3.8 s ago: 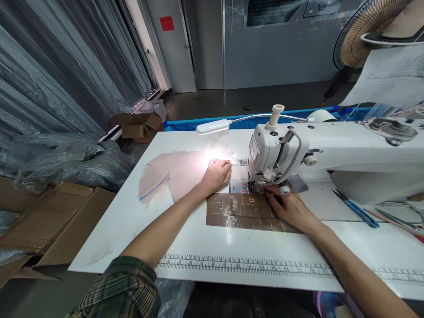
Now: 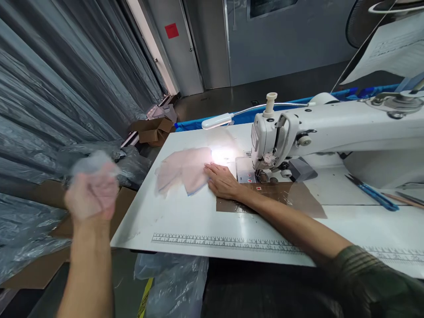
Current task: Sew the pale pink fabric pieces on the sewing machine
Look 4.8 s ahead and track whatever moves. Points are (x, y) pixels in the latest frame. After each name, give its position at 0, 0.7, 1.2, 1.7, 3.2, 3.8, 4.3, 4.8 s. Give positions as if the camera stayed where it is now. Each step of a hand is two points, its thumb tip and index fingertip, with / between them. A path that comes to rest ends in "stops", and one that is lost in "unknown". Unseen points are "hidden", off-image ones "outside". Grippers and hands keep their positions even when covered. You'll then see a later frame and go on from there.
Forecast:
sheer pale pink fabric piece: (148, 187) (247, 242) (244, 200) (251, 196) (247, 205) (248, 207) (249, 199) (249, 196)
right hand: (211, 182)/(203, 173) (249, 242)/(250, 237) (268, 205)/(266, 202) (263, 193)/(265, 192) (257, 190)/(254, 189) (259, 194)/(257, 194) (264, 180)/(266, 185) (264, 178)/(265, 179)

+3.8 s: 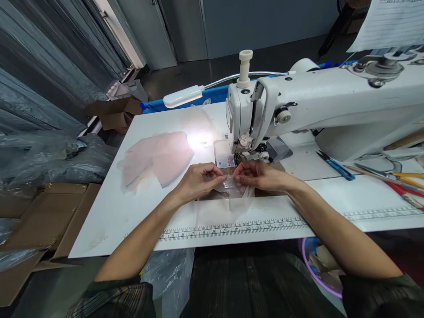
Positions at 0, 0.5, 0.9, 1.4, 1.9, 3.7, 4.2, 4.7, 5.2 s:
sheer pale pink fabric piece: (225, 196) (225, 188) (225, 185) (232, 211) (232, 187) (242, 177) (235, 174) (231, 174) (232, 183)
left hand: (225, 180)/(222, 181) (212, 160)/(207, 163) (207, 157)/(200, 161) (228, 189)/(214, 187) (217, 161)/(215, 158) (245, 193)/(253, 194) unknown
right hand: (235, 181)/(235, 180) (240, 166)/(244, 170) (240, 163)/(242, 164) (252, 222)/(244, 218) (253, 170)/(259, 171) (248, 165)/(246, 162) (247, 166)/(247, 164) (249, 163)/(247, 160) (240, 170)/(242, 171)

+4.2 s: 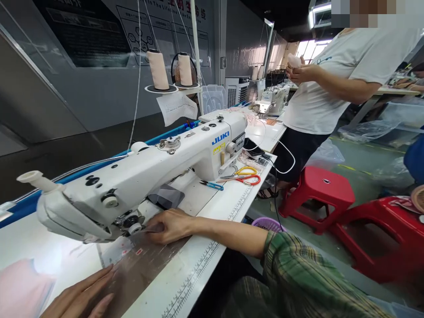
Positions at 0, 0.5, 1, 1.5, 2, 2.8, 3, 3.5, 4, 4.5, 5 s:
sheer pale pink fabric piece: (132, 265) (127, 271) (125, 286) (123, 297) (129, 292) (121, 300) (120, 301) (120, 301) (120, 300) (119, 299) (122, 294)
right hand: (145, 243)/(147, 239) (146, 237)/(143, 235) (126, 263)/(139, 254) (140, 265)/(133, 269) (149, 259)/(138, 266) (148, 261)/(136, 268) (150, 260)/(137, 270) (151, 259)/(135, 267) (152, 257)/(139, 266) (156, 247)/(140, 255) (158, 264)/(145, 278)

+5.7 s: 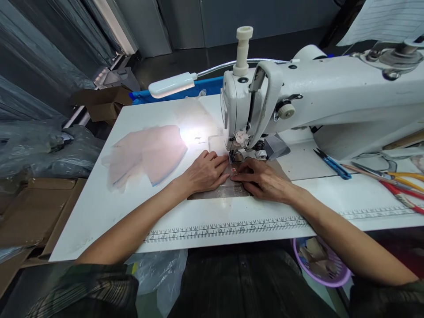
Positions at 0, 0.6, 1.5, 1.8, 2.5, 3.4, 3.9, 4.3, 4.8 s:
sheer pale pink fabric piece: (222, 184) (224, 183) (223, 181) (223, 179) (221, 169) (219, 161) (217, 157) (216, 154) (214, 151)
left hand: (229, 176)/(228, 165) (227, 175)/(230, 161) (229, 176)/(230, 162) (229, 175)/(230, 161) (230, 183)/(229, 175) (232, 184)/(229, 183) (229, 182)/(231, 176) (227, 179)/(230, 171) (224, 174)/(229, 164)
right hand: (244, 183)/(230, 182) (243, 180)/(231, 176) (243, 181)/(231, 177) (243, 180)/(231, 176) (243, 178)/(232, 170) (243, 178)/(232, 170) (242, 177)/(230, 168) (242, 177)/(231, 168) (247, 170)/(237, 164)

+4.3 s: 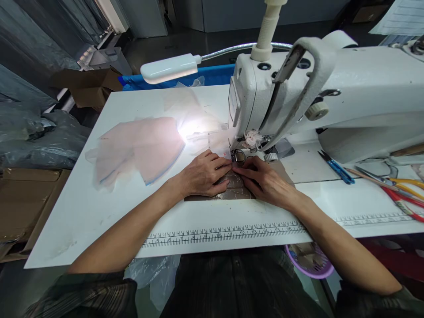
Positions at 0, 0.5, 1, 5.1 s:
sheer pale pink fabric piece: (217, 152) (215, 148) (215, 145) (200, 131)
left hand: (228, 180)/(232, 171) (225, 174)/(230, 164) (224, 171)/(230, 160) (211, 141)/(212, 139)
right hand: (244, 178)/(232, 169) (250, 172)/(239, 164) (252, 157)/(250, 165) unknown

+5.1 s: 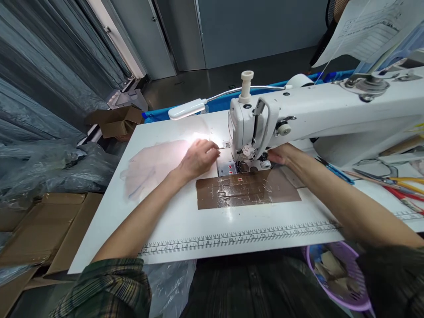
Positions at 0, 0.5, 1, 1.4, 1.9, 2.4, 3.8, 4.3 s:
sheer pale pink fabric piece: (209, 148) (215, 161) (216, 166) (218, 164) (218, 166) (220, 167) (223, 179) hidden
blue thread snips: (336, 171) (335, 169) (329, 167) (250, 173) (283, 177) (249, 174) (350, 182) (350, 182)
left hand: (218, 155)/(218, 154) (228, 173)/(223, 176) (230, 180)/(229, 183) (228, 181)/(229, 183) (229, 188)/(231, 190) (227, 182)/(230, 184) (229, 166)/(229, 169) unknown

